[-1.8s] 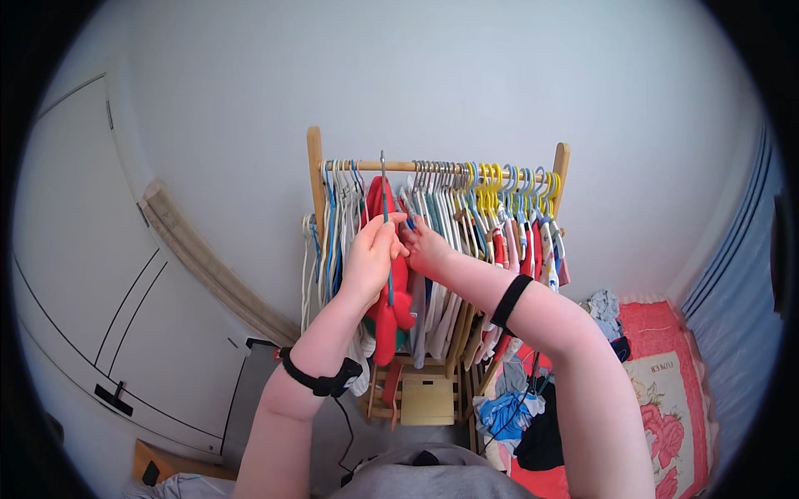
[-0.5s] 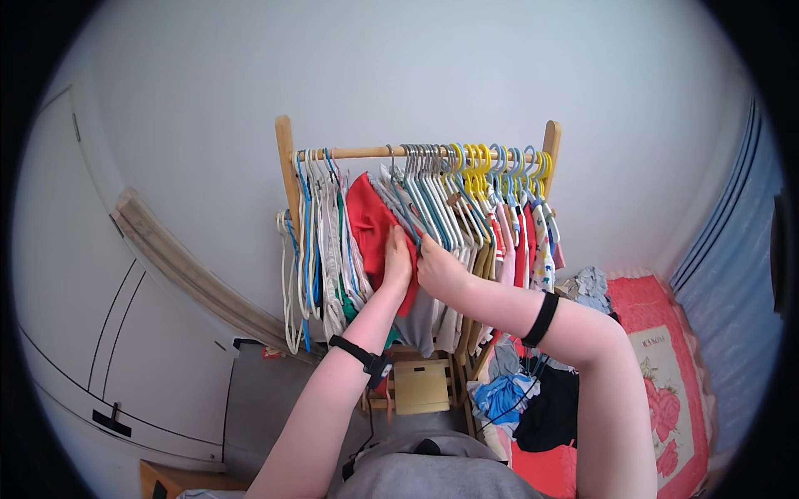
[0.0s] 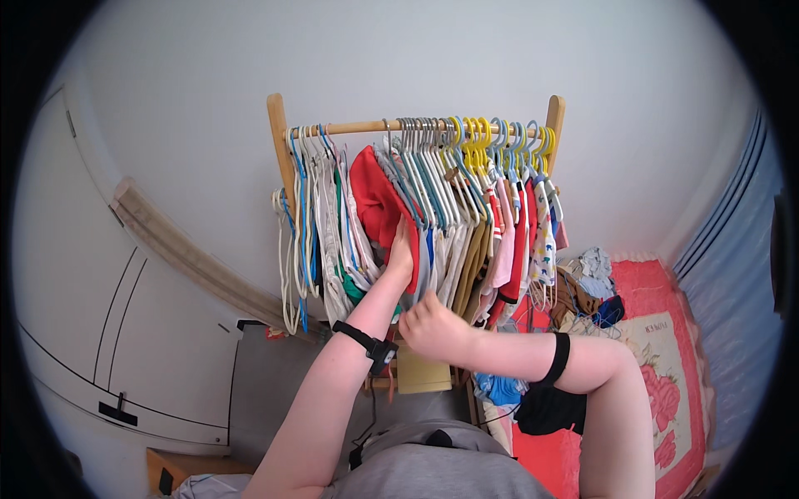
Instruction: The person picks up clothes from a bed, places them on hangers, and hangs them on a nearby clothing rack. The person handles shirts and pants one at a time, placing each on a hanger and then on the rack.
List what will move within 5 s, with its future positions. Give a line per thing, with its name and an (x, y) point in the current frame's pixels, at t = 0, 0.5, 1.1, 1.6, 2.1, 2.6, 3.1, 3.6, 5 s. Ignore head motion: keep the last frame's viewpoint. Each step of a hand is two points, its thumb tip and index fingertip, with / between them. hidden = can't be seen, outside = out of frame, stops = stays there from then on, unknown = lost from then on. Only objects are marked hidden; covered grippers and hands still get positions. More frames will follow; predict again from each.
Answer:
red garment on a teal hanger: (381, 212) (375, 208) (391, 205) (394, 254) (394, 254) (394, 254) (394, 254) hidden hidden
teal open-ended trouser hanger: hidden hidden hidden hidden (539, 343) (539, 343) (539, 343) (542, 339) (572, 320)
teal open-ended trouser hanger: hidden hidden hidden hidden (530, 321) (530, 321) (530, 321) (530, 321) (552, 319)
left hand: (407, 216)/(413, 208) (390, 216)/(379, 200) (425, 225)/(409, 211) (427, 325)/(419, 319) (503, 379)/(498, 376) (537, 375)/(533, 376) (527, 365)/(522, 365) (526, 365)/(520, 360) (553, 345)/(548, 349)
right hand: (417, 328)/(417, 312) (425, 238)/(425, 223) (440, 272)/(433, 252) (499, 375)/(498, 368) (557, 456)/(563, 444) (568, 445)/(574, 436) (574, 405)/(576, 397) (570, 385)/(570, 379) (570, 362)/(576, 356)

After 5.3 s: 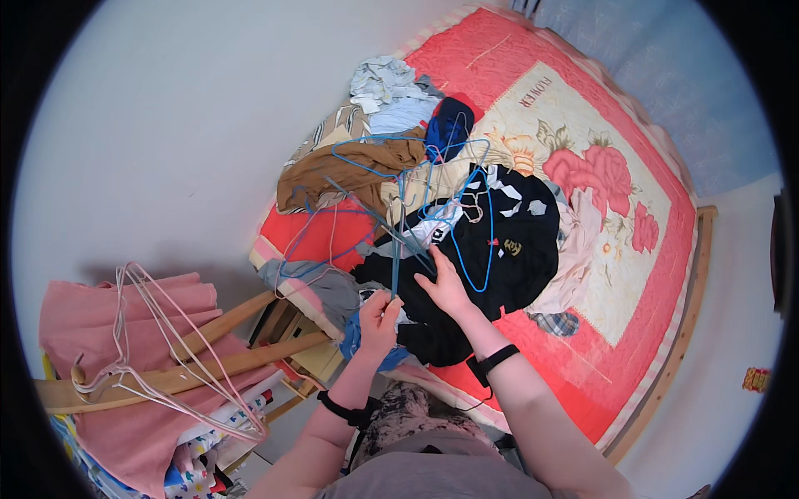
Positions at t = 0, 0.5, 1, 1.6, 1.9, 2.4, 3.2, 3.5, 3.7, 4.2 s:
teal open-ended trouser hanger: (398, 240) (468, 271) (525, 338) (532, 354) (550, 384) (523, 338) (559, 303) (554, 265) (546, 240) (510, 208)
teal open-ended trouser hanger: (381, 225) (442, 265) (527, 336) (552, 389) (547, 395) (555, 385) (541, 370) stops
left hand: (397, 302)/(397, 309) (426, 328)/(426, 330) (480, 331)/(484, 337) (492, 330)/(492, 335) (518, 354)/(514, 354) (490, 332)/(482, 332) (512, 336)/(513, 325) (504, 324)/(513, 313) (489, 282)/(497, 276) (400, 158)/(392, 141)
right hand: (418, 276)/(434, 245) (477, 315)/(476, 314) (541, 390)/(542, 390) (577, 418)/(571, 421) (571, 423)/(566, 422) (583, 411)/(582, 413) (515, 332)/(512, 314) (508, 297)/(510, 282) (511, 293)/(511, 275) (499, 274)/(492, 258)

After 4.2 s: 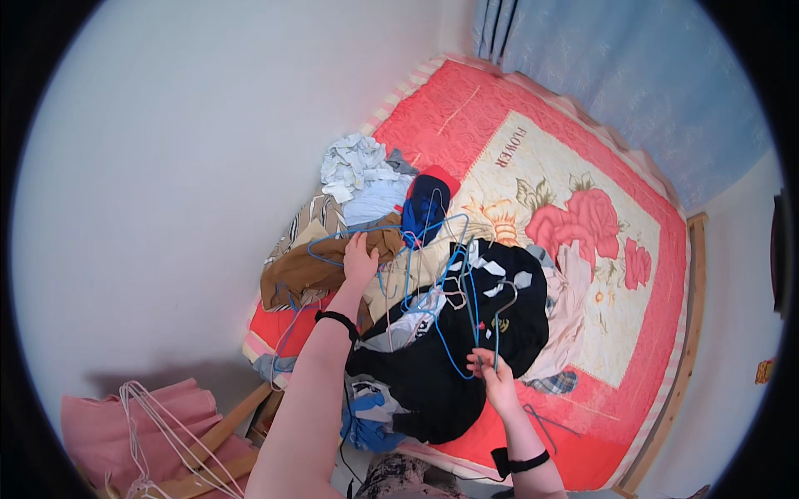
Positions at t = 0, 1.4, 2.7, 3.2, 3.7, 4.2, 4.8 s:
teal open-ended trouser hanger: (487, 309) (457, 309) (581, 408) (533, 380) (480, 336) (464, 329) (501, 339)
white and blue shirt: (340, 190) (366, 188) (449, 369) (452, 388) (410, 344) (418, 347) (418, 347)
pale patterned garment: (353, 161) (371, 170) (523, 408) (504, 407) stops
light blue pants: (376, 201) (376, 201) (376, 201) (376, 201) (376, 201) (374, 193) (409, 278)
left hand: (375, 250)/(365, 233) (389, 216)/(383, 220) (474, 394)/(491, 388) (411, 364)/(416, 354) (353, 249)/(344, 239) (376, 220)/(373, 219) (449, 323)/(437, 334)
right hand: (484, 366)/(475, 351) (464, 356)/(454, 348) (563, 465)/(562, 463) (531, 432)/(523, 430) (478, 392)/(468, 389) (464, 376)/(455, 373) (495, 391)/(487, 384)

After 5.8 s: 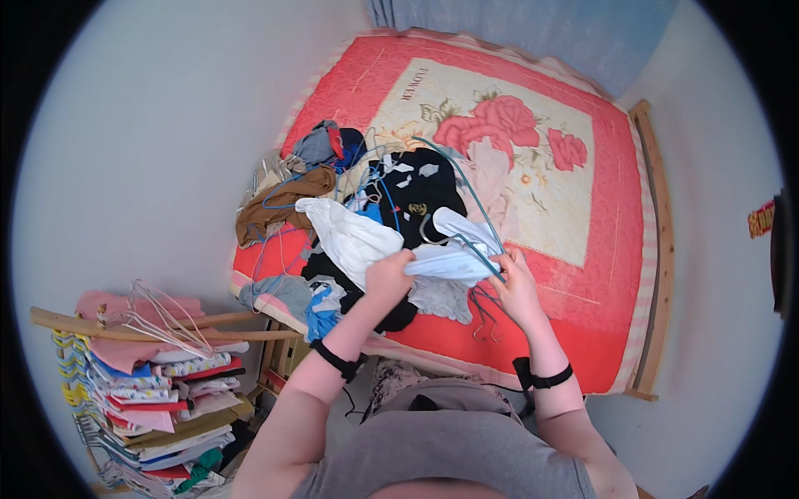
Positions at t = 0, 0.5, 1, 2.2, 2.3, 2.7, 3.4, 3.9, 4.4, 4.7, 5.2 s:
teal open-ended trouser hanger: (464, 212) (571, 236) (550, 261) (562, 246) (565, 247) (548, 272) (370, 345) (332, 349) (271, 428) (283, 419) (312, 421)
light blue pants: (456, 253) (537, 300) (528, 303) (491, 339) (487, 347) (443, 400) (342, 410) (349, 440) (350, 474) (352, 455) (340, 460)
left hand: (411, 272)/(411, 261) (415, 317)/(412, 311) (441, 312)/(436, 303) (410, 351)/(401, 330) (403, 370)/(397, 354) (366, 380)/(384, 372) (288, 411)/(308, 399) (304, 447)/(292, 422) (343, 452)/(336, 435) (294, 427)/(299, 415) (272, 445)/(283, 436)
right hand: (489, 278)/(492, 261) (575, 287)/(578, 278) (556, 302)/(550, 307) (568, 287)/(560, 298) (573, 288)/(565, 298) (553, 306)/(544, 317) (378, 399)/(384, 383) (359, 401)/(367, 400) (323, 464)/(337, 459) (343, 450)/(357, 445) (383, 441)/(389, 424)

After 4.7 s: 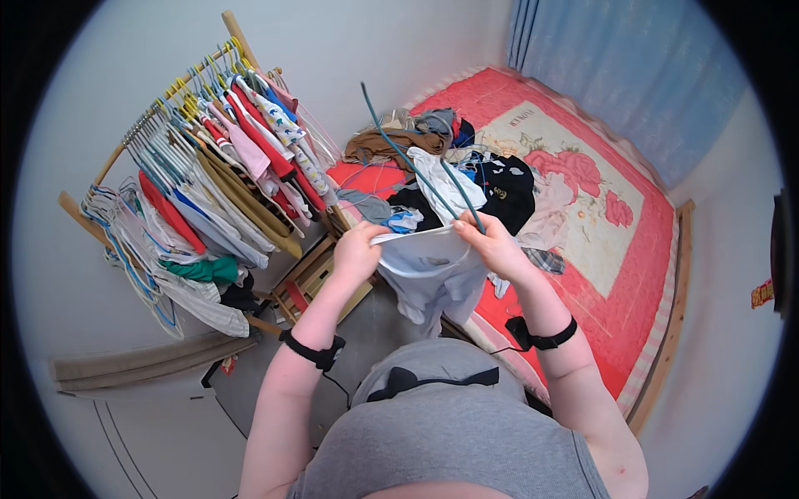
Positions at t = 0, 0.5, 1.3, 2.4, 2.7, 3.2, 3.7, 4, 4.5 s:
teal open-ended trouser hanger: (428, 171) (403, 236) (412, 199) (416, 140) (408, 143) (389, 164) (410, 215) (416, 236) (425, 233)
light blue pants: (431, 269) (411, 277) (397, 278) (403, 262) (403, 256) (398, 277) (370, 252) (371, 196) (388, 232)
left hand: (375, 242)/(387, 233) (351, 238)/(367, 237) (376, 236)/(395, 237) (360, 256)/(354, 250) (368, 264)/(360, 237) (389, 246)/(393, 254) (348, 206)/(367, 214) (310, 115)/(336, 109) (403, 229)/(386, 197)
right hand: (454, 224)/(458, 237) (454, 281)/(467, 265) (455, 236)/(461, 246) (447, 205)/(452, 205) (444, 207)/(442, 204) (428, 216)/(430, 211) (452, 247)/(452, 249) (437, 257)/(432, 262) (449, 243)/(439, 257)

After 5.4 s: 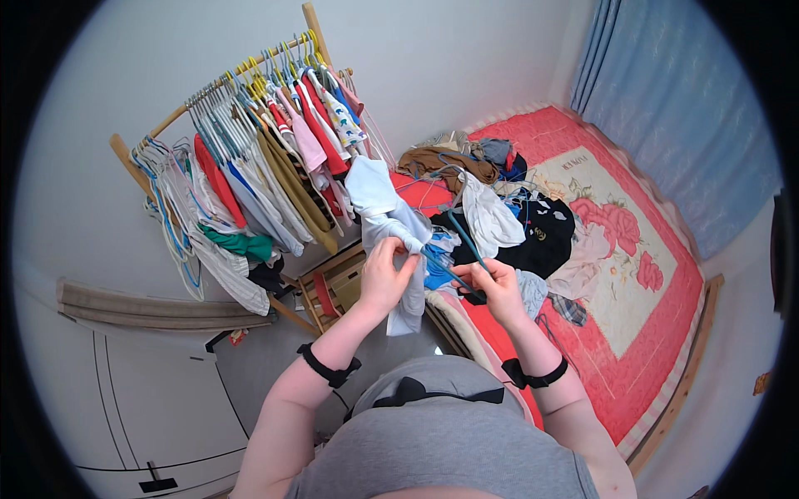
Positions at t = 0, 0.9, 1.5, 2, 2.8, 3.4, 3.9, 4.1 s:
teal open-ended trouser hanger: (439, 245) (437, 236) (450, 241) (452, 236) (463, 240) (454, 246) (441, 254) (439, 250)
light blue pants: (393, 235) (417, 269) (426, 276) (426, 275) (436, 285) (439, 284) (437, 300) (432, 299)
left hand: (415, 260)/(402, 248) (347, 193)/(343, 178) (362, 226)/(343, 204) (372, 229)/(359, 226) (369, 225)/(374, 236) (401, 242)/(401, 240) (397, 248)/(422, 259) (392, 252)/(404, 255)
right hand: (473, 264)/(464, 278) (476, 272)/(491, 279) (490, 280)/(500, 290) (491, 277)/(502, 291) (508, 281)/(514, 296) (497, 283)/(506, 291) (489, 289)/(504, 296) (491, 281)/(510, 287)

